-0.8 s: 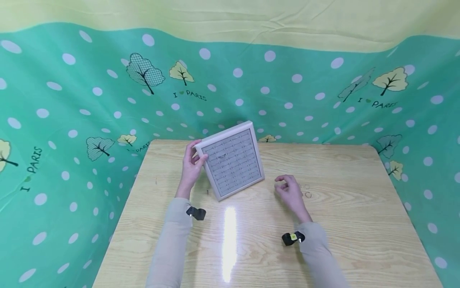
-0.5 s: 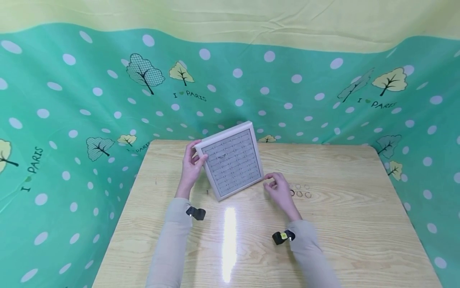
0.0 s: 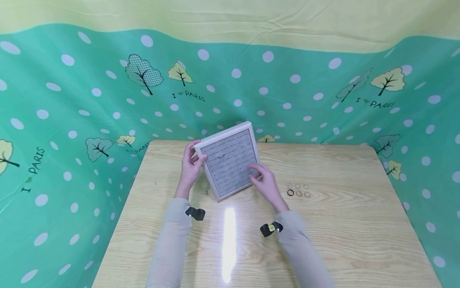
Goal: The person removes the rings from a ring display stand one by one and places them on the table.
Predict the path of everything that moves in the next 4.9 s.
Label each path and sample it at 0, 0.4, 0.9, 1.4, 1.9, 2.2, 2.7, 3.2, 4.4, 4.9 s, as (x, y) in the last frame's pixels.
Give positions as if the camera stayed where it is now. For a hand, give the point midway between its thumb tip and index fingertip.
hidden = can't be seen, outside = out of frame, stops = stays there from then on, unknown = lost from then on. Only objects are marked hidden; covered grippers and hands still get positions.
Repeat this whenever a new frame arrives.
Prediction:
small silver ring: (221, 157) (221, 157) (221, 157) (220, 158) (222, 160) (223, 163) (232, 171) (245, 176) (276, 183) (291, 187)
right hand: (246, 173) (231, 163) (219, 158) (217, 159) (219, 162) (220, 164) (230, 173) (244, 178) (274, 185) (293, 189)

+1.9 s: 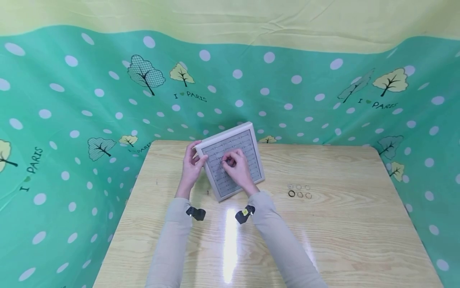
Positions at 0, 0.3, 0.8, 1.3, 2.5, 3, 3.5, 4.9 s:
small silver ring: (223, 161) (225, 163) (233, 172) (246, 176) (277, 184) (292, 188) (312, 189) (313, 188)
right hand: (220, 162) (221, 164) (231, 174) (245, 179) (275, 186) (294, 190) (313, 190) (315, 191)

